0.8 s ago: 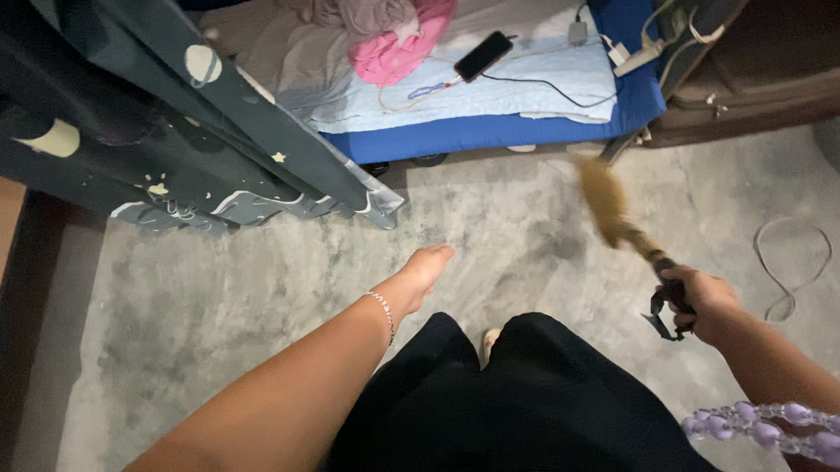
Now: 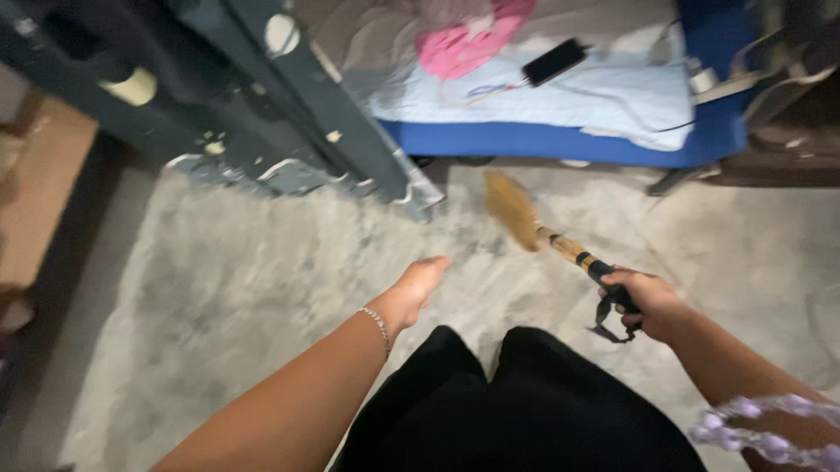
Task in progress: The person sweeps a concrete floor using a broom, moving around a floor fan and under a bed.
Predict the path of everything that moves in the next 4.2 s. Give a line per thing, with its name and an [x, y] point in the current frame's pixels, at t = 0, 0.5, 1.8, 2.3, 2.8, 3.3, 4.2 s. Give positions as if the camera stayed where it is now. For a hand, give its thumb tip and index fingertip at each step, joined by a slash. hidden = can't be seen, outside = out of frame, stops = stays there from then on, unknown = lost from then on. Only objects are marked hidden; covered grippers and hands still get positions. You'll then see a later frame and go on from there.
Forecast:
straw broom with black grip: [549, 237] [660, 232] [464, 241] [525, 199] [365, 314] [353, 203] [279, 222]
left hand: [446, 260]/[444, 259] [462, 229]/[464, 228] [373, 267]/[382, 262] [347, 306]/[355, 303] [255, 408]/[268, 399] [256, 330]/[271, 326] [232, 269]/[246, 271]
right hand: [607, 277]/[604, 273] [700, 248]/[691, 257] [485, 221]/[488, 232] [546, 197]/[548, 203] [378, 289]/[381, 299] [389, 206]/[394, 204] [318, 176]/[322, 187]

